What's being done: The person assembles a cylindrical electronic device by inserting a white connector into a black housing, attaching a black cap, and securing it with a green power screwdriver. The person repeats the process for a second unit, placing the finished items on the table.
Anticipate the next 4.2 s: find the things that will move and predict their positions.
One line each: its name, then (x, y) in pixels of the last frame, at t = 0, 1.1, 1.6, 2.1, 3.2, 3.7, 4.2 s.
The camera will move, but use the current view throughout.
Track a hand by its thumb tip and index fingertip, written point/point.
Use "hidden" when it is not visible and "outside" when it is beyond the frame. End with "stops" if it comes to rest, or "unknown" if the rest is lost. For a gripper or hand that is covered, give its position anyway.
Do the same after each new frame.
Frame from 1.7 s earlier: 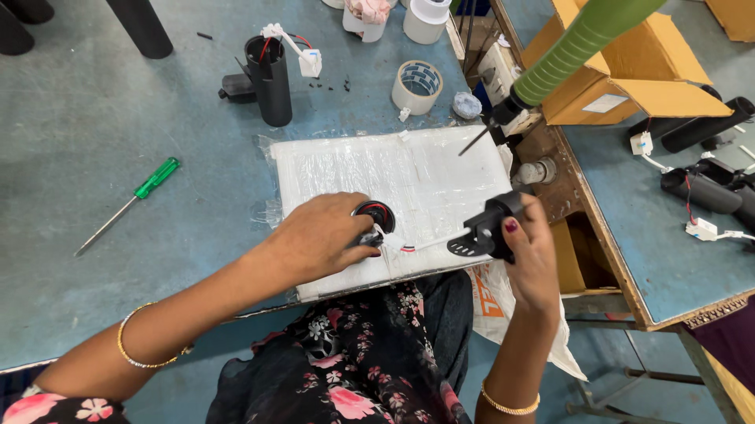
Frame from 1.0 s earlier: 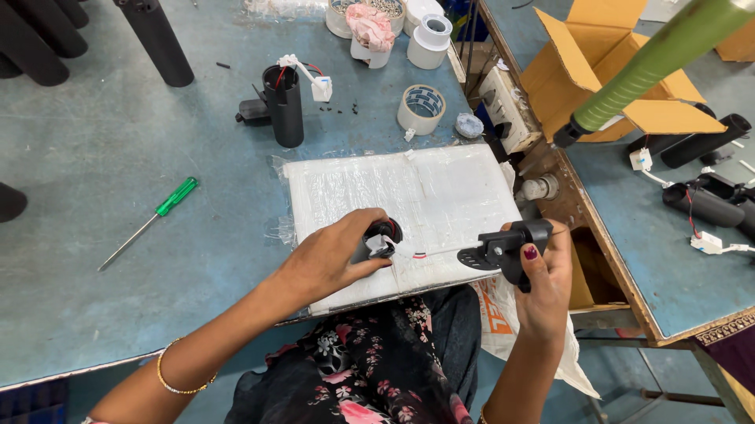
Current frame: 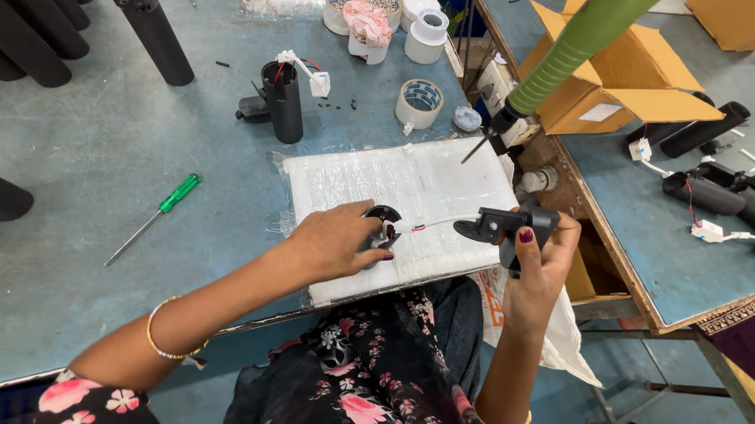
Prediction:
black cap with mounting clamp: (511, 227) (504, 227) (479, 205) (455, 215) (448, 226) (479, 221) (439, 220)
white wire connector: (385, 231) (396, 233) (401, 233) (379, 237) (379, 239) (391, 218) (384, 230)
left hand: (386, 259)/(376, 236) (400, 257)/(396, 220) (387, 238)/(393, 229) (374, 238)/(384, 216) (380, 228)/(383, 210) (374, 224)/(377, 218) (374, 223)/(375, 191)
right hand: (527, 231)/(545, 216) (494, 228)/(537, 208) (458, 207)/(503, 182) (463, 201)/(463, 183) (436, 233)/(441, 226) (475, 228)/(473, 224) (455, 221)/(439, 224)

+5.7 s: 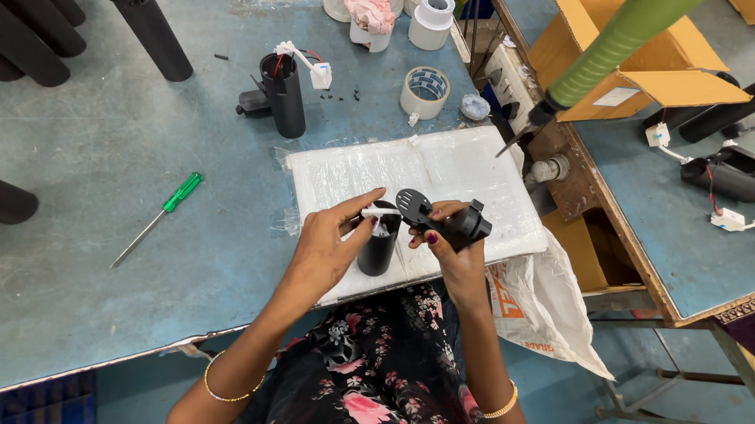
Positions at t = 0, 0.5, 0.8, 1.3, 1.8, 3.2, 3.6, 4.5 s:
black cap with mounting clamp: (444, 219) (463, 233) (459, 235) (427, 221) (425, 222) (431, 228) (434, 230) (433, 218)
left hand: (371, 221)/(380, 188) (383, 222)/(382, 206) (379, 228)/(382, 209) (371, 229)/(384, 194) (391, 231)/(395, 206) (399, 257)/(381, 211) (399, 254)/(389, 207) (392, 242)/(384, 196)
right hand: (429, 232)/(436, 219) (451, 234)/(459, 240) (442, 239)/(457, 241) (418, 227)/(425, 225) (413, 238)/(424, 226) (417, 249)/(427, 241) (419, 245)/(433, 225) (421, 219)/(438, 215)

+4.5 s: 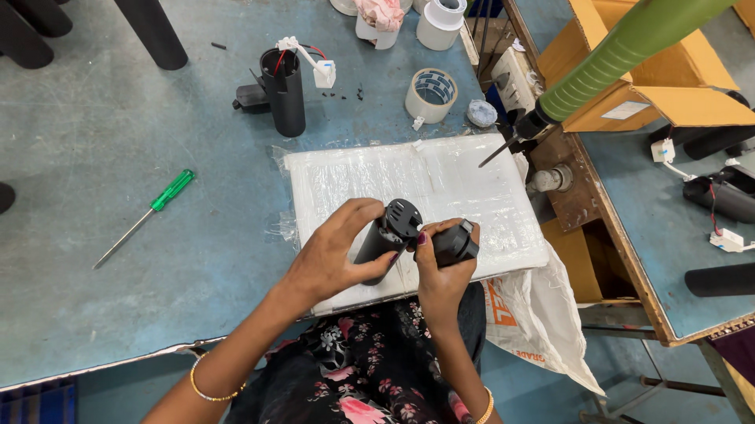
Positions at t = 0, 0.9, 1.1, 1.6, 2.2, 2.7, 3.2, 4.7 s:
black cylindrical housing: (382, 245) (386, 248) (388, 248) (382, 253) (377, 255) (380, 258) (375, 267) (399, 280)
black cap with mounting clamp: (433, 234) (438, 237) (439, 236) (418, 257) (410, 257) (413, 264) (407, 241) (431, 263)
left hand: (390, 259)/(383, 210) (389, 261)/(390, 222) (397, 260)/(388, 208) (402, 275)/(403, 243) (397, 280)/(399, 243) (392, 282)/(402, 245) (382, 260)/(385, 227) (404, 267)/(406, 234)
right hand: (421, 235)/(438, 232) (426, 238)/(444, 232) (427, 239)/(445, 233) (405, 274)/(436, 251) (399, 279)/(423, 251) (397, 283)/(427, 261) (407, 250)/(418, 216) (424, 268)/(436, 249)

